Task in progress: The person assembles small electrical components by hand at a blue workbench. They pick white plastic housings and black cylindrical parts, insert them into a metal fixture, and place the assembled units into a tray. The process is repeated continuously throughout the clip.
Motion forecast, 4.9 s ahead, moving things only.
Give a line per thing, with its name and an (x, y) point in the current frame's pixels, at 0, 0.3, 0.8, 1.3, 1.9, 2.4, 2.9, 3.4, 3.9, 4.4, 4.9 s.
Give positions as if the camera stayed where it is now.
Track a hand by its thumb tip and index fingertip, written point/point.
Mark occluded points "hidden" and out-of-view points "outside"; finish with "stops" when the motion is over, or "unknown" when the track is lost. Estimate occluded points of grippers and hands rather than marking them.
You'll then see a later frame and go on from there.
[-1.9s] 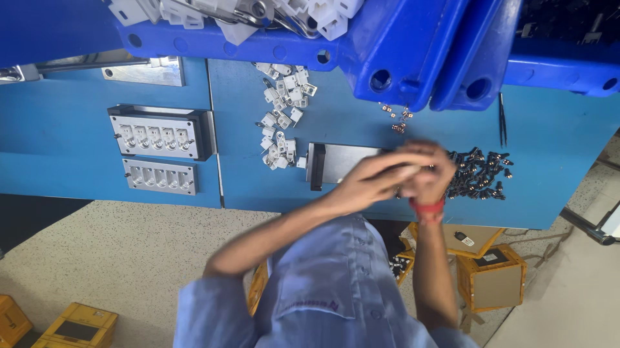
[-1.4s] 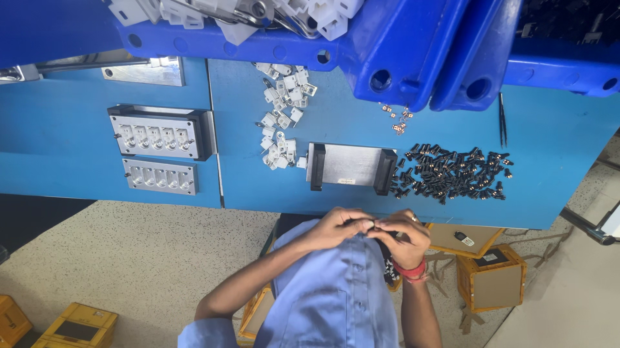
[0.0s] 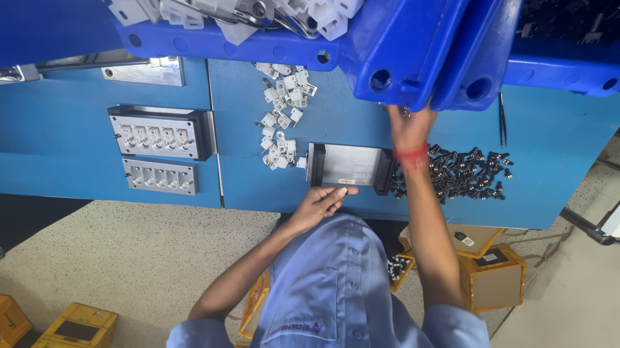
left hand: (342, 192)/(355, 191) (355, 210)/(358, 214) (371, 251)/(369, 247) (345, 215)/(352, 212) (339, 197)/(350, 201) (364, 243)/(370, 241) (362, 255)/(366, 255) (346, 213)/(354, 207) (337, 208)/(343, 202) (357, 213)/(359, 208) (361, 238)/(359, 221)
right hand: (389, 107)/(386, 108) (365, 214)/(370, 207) (372, 254)/(380, 244) (404, 166)/(405, 160) (389, 128)/(386, 126) (369, 237)/(373, 237) (363, 262)/(365, 246) (394, 190)/(397, 186) (411, 89)/(409, 83) (359, 218)/(370, 210) (354, 238)/(361, 227)

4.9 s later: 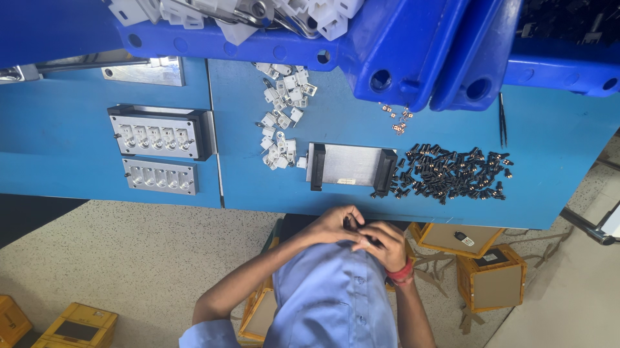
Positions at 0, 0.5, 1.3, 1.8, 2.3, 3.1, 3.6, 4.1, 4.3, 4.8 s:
small black cylindrical part: hidden (328, 210) (347, 209) (356, 241) (352, 223) (360, 190) stops
small black cylindrical part: hidden hidden hidden hidden hidden hidden (348, 207) (347, 229) (343, 233) (346, 225)
left hand: (363, 236)/(360, 219) (329, 209)/(336, 205) (342, 212)/(346, 199) (353, 240)/(359, 223) (355, 226)/(358, 209) (346, 208)/(352, 203) (345, 212)/(349, 203) (340, 232)/(344, 226) (337, 236)/(340, 229) (197, 203)/(202, 176)
right hand: (356, 236)/(362, 225) (403, 129)/(405, 125) (346, 217)/(348, 210) (356, 247)/(358, 240) (353, 230)/(353, 216) (435, 63)/(427, 66) (381, 182)/(381, 182) (350, 236)/(354, 226) (346, 240)/(348, 230) (342, 240)/(345, 233)

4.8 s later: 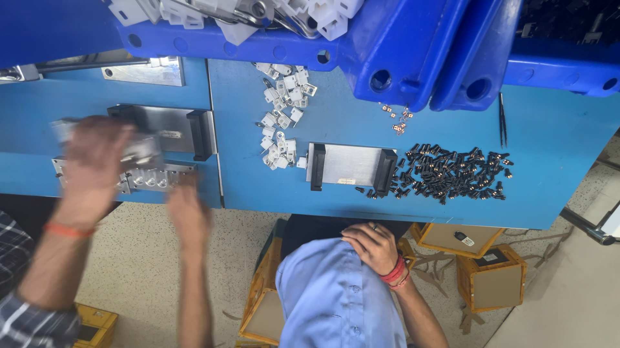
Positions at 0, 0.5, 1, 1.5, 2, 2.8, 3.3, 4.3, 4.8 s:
five-slot metal fixture plate: (160, 178) (259, 212) (354, 175) stops
metal tweezers: (502, 120) (502, 120) (502, 120) (502, 120) (502, 120) (502, 120) (498, 115) (367, 235) (387, 187)
white plastic housing: (301, 162) (301, 162) (301, 162) (301, 162) (309, 218) (355, 229) (352, 226) (340, 208) (377, 174)
small black cylindrical part: (346, 225) (348, 219) (361, 218) (384, 209) (346, 227) hidden hidden hidden hidden
left hand: (197, 203)/(202, 176) (264, 230)/(252, 191) (352, 188)/(381, 150) (290, 173)/(299, 152) (320, 218)/(309, 205) (363, 244)/(369, 224) (361, 232)/(362, 217) (346, 235)/(348, 205) (293, 152)/(288, 137)
right hand: (343, 240)/(345, 233) (349, 220)/(356, 212) (363, 222)/(366, 211) (385, 214)/(387, 205) (349, 232)/(350, 226) (371, 229)/(378, 221) (496, 118)/(500, 118) (357, 236)/(360, 223) (369, 182)/(382, 168)

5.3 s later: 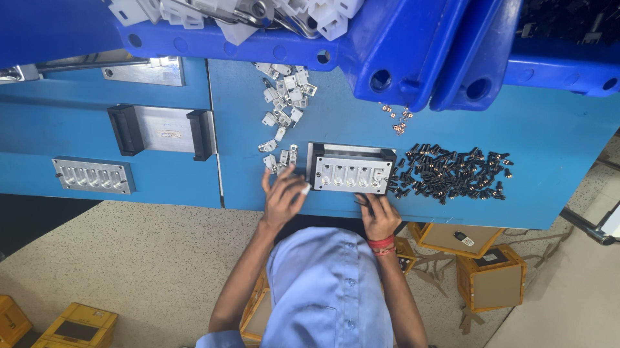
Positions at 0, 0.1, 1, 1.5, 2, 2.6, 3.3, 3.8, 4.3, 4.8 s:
metal tweezers: (368, 205) (368, 205) (351, 237) (360, 234) (376, 188) (378, 208) (360, 230) (354, 239) (388, 240) (383, 208)
white plastic housing: (305, 189) (312, 201) (332, 217) (334, 210) (366, 174) stops
white plastic housing: hidden hidden (291, 182) (291, 182) (291, 181) (325, 220) (335, 220) (339, 221) (353, 175) (353, 175)
left hand: (308, 187)/(306, 184) (312, 202)/(309, 198) (333, 221)/(340, 208) (338, 233)/(343, 205) (293, 197)/(295, 185) (330, 222)/(324, 216) (336, 224)/(343, 211) (338, 226)/(349, 212) (352, 188)/(349, 168) (286, 180)/(272, 176)
right hand: (361, 200)/(368, 192) (359, 198)/(365, 193) (351, 253)/(350, 247) (352, 236)/(351, 225) (361, 186)/(372, 170) (366, 200)/(374, 194) (352, 229)/(353, 221) (351, 256)/(351, 247) (384, 236)/(388, 232) (370, 201)/(376, 196)

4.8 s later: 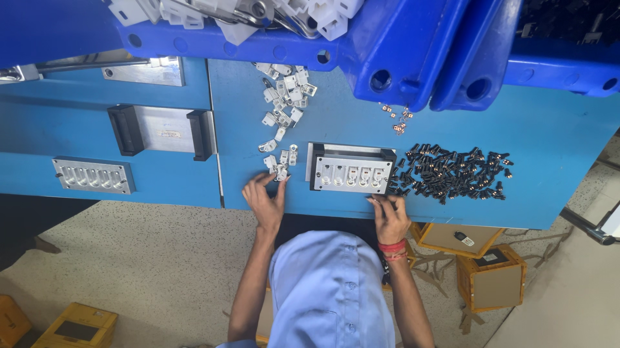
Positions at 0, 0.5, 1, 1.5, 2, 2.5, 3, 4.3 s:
metal tweezers: (384, 209) (358, 237) (363, 232) (355, 240) (383, 239) (390, 208) (370, 230) (348, 244)
white plastic housing: (282, 174) (309, 208) (335, 223) (338, 220) (341, 174) stops
white plastic housing: (274, 169) (274, 169) (274, 169) (274, 169) (274, 169) (279, 169) (281, 174) (329, 221)
left hand: (286, 181)/(272, 177) (310, 212)/(305, 212) (336, 226)/(342, 211) (338, 228)/(346, 213) (339, 184)/(336, 165) (289, 184)/(275, 175) (294, 182)/(273, 174) (331, 228)/(338, 211)
right hand: (370, 201)/(376, 196) (339, 243)/(341, 235) (356, 230)/(356, 224) (350, 256)/(351, 247) (377, 244)/(380, 240) (378, 200)/(387, 194) (358, 222)/(355, 214) (344, 263)/(344, 254)

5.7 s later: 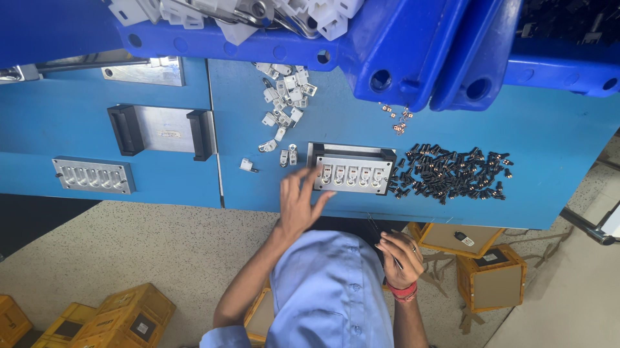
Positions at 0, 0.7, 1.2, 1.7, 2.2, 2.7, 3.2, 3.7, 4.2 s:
five-slot metal fixture plate: (353, 176) (198, 165) (156, 136) stops
five-slot metal fixture plate: (92, 176) (92, 176) (92, 176) (177, 196) (350, 181) (355, 175) stops
metal tweezers: (384, 239) (421, 260) (401, 254) (406, 253) (420, 238) (411, 205) (412, 216) (355, 228) (354, 227)
white plastic housing: (378, 177) (228, 166) (183, 138) stops
white plastic housing: (365, 176) (213, 165) (169, 137) stops
white plastic housing: (353, 175) (198, 164) (156, 136) stops
white plastic housing: (339, 174) (183, 163) (142, 135) stops
white plastic housing: (326, 174) (168, 162) (128, 134) stops
white plastic housing: (247, 165) (247, 165) (247, 165) (247, 165) (247, 165) (247, 165) (247, 165) (279, 197) (331, 227)
left hand: (332, 196)/(320, 173) (201, 180)/(200, 176) (136, 183)/(119, 161) (202, 214)/(183, 182) (357, 201)/(368, 156) (360, 196)/(374, 151) (270, 175)/(256, 159) (281, 198)/(282, 188) (331, 231)/(337, 215)
right hand: (379, 243)/(383, 241) (420, 265)/(424, 264) (399, 254)/(403, 254) (402, 250)/(405, 247) (413, 227)/(413, 218) (400, 198)/(408, 191) (399, 209)/(403, 200) (336, 227)/(340, 219) (331, 233)/(340, 224)

